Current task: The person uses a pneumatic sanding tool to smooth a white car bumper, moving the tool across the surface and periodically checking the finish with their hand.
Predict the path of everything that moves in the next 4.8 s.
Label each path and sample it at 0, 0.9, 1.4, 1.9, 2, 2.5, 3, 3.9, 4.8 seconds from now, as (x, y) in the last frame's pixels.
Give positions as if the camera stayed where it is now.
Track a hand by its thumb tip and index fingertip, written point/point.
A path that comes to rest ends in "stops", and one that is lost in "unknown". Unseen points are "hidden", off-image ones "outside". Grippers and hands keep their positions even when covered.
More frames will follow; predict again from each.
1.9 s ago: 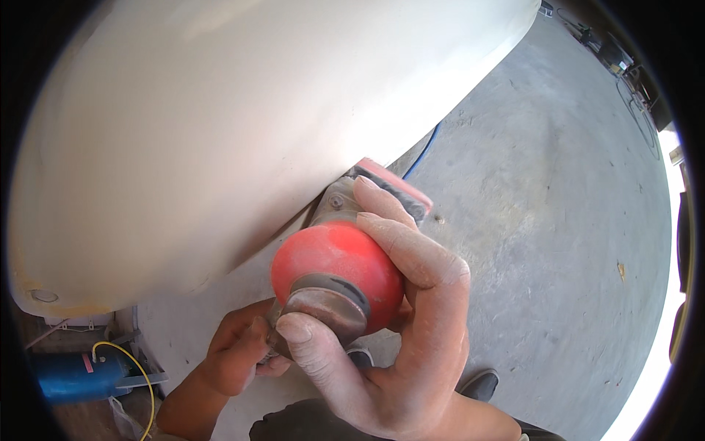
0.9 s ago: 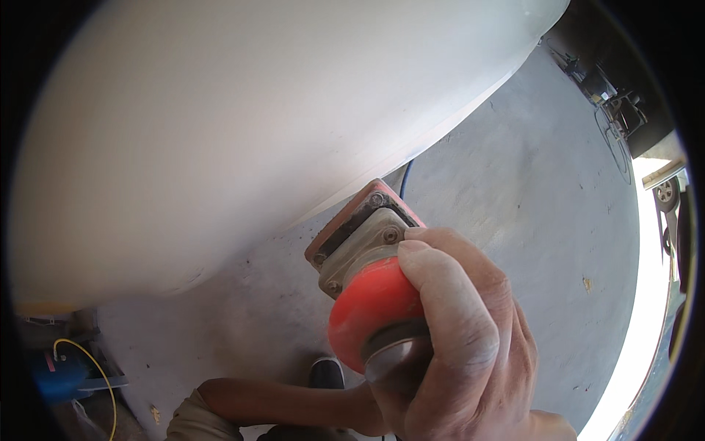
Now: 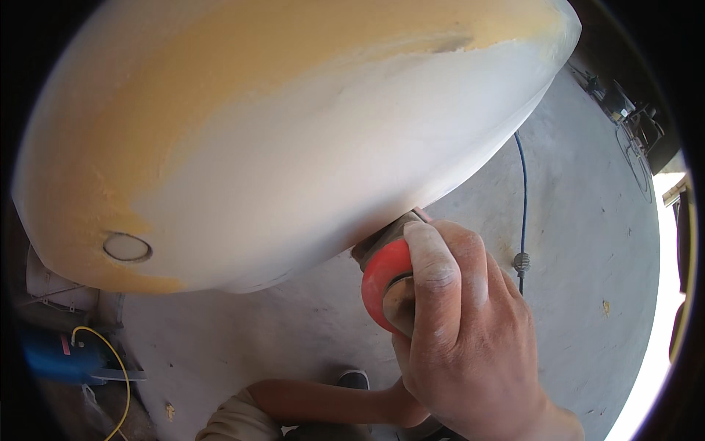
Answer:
red and grey pneumatic sander: (391, 268) (366, 256) (340, 265) (374, 259) (367, 265) (341, 282) (301, 417) (349, 404) (378, 376)
left hand: (460, 399)/(481, 388) (407, 379)/(425, 370) (403, 385)/(423, 372) (406, 393)/(427, 377) (404, 391)/(426, 376) (402, 393)/(428, 375) outside outside outside
right hand: (421, 278)/(421, 202) (350, 267)/(361, 228) (330, 314)/(333, 279) (340, 274)/(356, 224) (335, 280)/(348, 231) (346, 303)/(363, 270) outside outside (335, 438)/outside

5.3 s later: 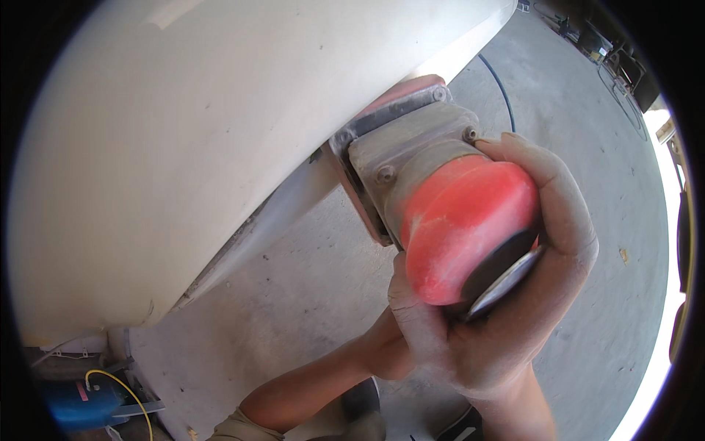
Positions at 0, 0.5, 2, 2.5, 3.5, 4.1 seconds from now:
red and grey pneumatic sander: (438, 198) (498, 183) (438, 312) (434, 317) (429, 307) (423, 311)
left hand: (452, 327)/(479, 274) (452, 381)/(483, 336) (408, 358)/(424, 360) (403, 360)/(417, 367) (380, 352)/(387, 363) (391, 344)/(398, 356)
right hand: (404, 244)/(499, 105) (459, 238)/(575, 134) (341, 106)/(353, 129) (317, 108)/(334, 138) (289, 176)/(299, 182) (181, 389)/(218, 141)

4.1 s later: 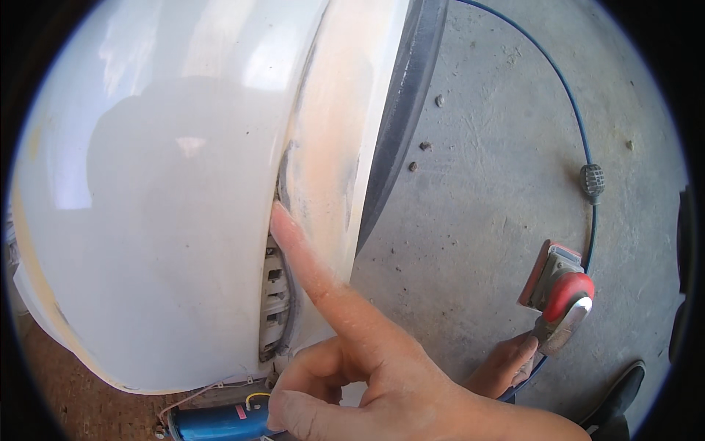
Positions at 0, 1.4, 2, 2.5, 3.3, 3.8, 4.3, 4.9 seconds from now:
red and grey pneumatic sander: (560, 292) (557, 295) (572, 283) (586, 271) (585, 284) (584, 293) (578, 297) (426, 316)
left hand: (528, 337)/(538, 347) (523, 335)/(530, 354) (526, 348)/(535, 362) (565, 326)/(569, 350) (565, 348)/(566, 345) (562, 332)/(574, 341) (535, 396)/(579, 367) (398, 388)/(434, 431)
right hand: (274, 411)/(271, 237) (277, 415)/(252, 271) (409, 287)/(332, 229) (593, 91)/outside (533, 290)/(435, 157) (509, 340)/(495, 210) (466, 431)/(635, 282) (364, 371)/(413, 277)

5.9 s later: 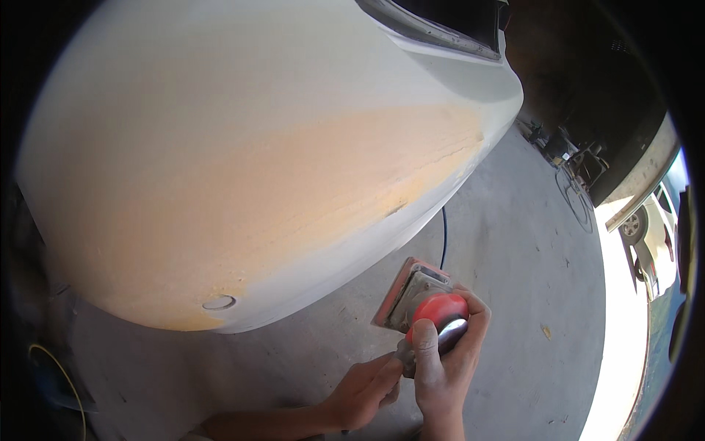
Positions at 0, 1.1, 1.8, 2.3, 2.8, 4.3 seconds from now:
red and grey pneumatic sander: (427, 312) (439, 183) (212, 318) (479, 156) (172, 345) (391, 226)
left hand: (389, 365)/(397, 380) (579, 322)/(587, 297) (455, 423)/(464, 379) (586, 223)/(574, 214) outside (529, 302)/(508, 305)
right hand: (414, 323)/(457, 294) (437, 260)/(458, 226) (253, 421)/(233, 357) (481, 188)/(490, 169) (198, 405)/(164, 364) (425, 262)/(466, 211)

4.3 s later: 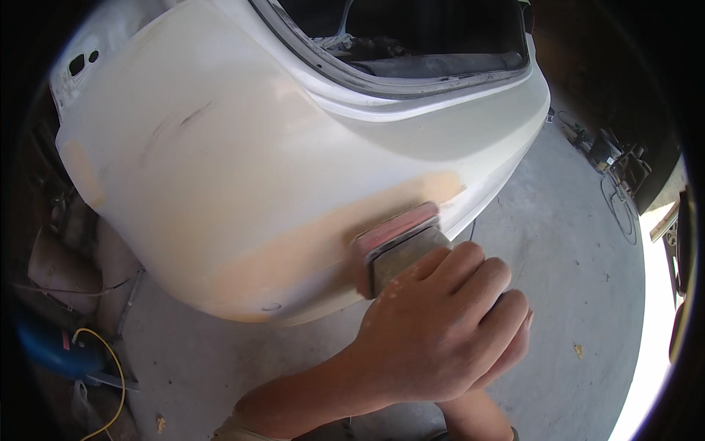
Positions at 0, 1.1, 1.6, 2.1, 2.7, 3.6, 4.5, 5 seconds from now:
red and grey pneumatic sander: (408, 257) (259, 336) (411, 261) (402, 250) (563, 233) (447, 282) (389, 310) (382, 308)
left hand: (505, 320)/(486, 321) (309, 407)/(298, 403) (498, 333)/(478, 333) (499, 339)/(473, 336) (348, 292)/(380, 236) (232, 338)/(291, 303) (188, 316)/(191, 292) (164, 317)/(176, 294)
right hand: (436, 282)/(470, 243) (296, 360)/(303, 343) (435, 277)/(450, 249) (417, 306)/(444, 273) (570, 227)/(576, 219) (416, 314)/(487, 272) (337, 322)/(446, 287) (328, 346)/(437, 314)

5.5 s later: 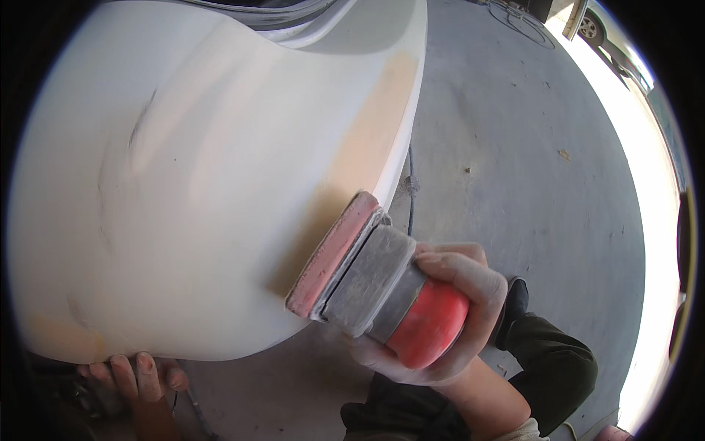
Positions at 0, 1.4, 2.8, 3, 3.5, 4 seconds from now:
red and grey pneumatic sander: (380, 287) (383, 287) (367, 312) (321, 356) (388, 286) (302, 373)
left hand: (173, 388)/(132, 348) (161, 364)/(134, 331) (157, 374)/(133, 351) (158, 377)/(132, 354) (161, 373)/(136, 351) (151, 380)/(123, 357)
right hand: (356, 321)/(424, 266) (331, 342)/(422, 288) (321, 363)/(407, 315) (303, 378)/(368, 333) (325, 343)/(440, 279) (301, 380)/(323, 352)

